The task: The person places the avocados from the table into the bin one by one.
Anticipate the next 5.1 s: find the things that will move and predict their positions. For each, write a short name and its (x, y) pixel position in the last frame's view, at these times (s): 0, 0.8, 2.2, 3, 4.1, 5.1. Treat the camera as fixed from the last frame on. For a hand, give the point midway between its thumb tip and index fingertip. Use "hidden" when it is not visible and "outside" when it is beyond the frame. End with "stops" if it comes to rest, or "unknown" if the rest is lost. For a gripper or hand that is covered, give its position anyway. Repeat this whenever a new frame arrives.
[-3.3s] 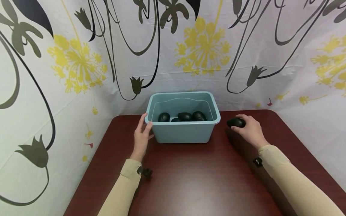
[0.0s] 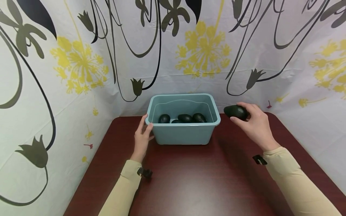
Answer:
dark green avocado: (236, 112) (230, 106) (206, 102) (204, 103) (168, 118) (168, 118)
right hand: (238, 111) (232, 104) (208, 101) (205, 103) (210, 108) (212, 116)

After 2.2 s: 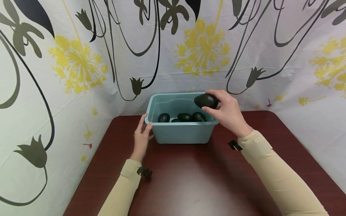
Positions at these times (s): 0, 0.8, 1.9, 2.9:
dark green avocado: (206, 101) (204, 102) (167, 117) (167, 117)
right hand: (208, 100) (205, 102) (209, 107) (211, 115)

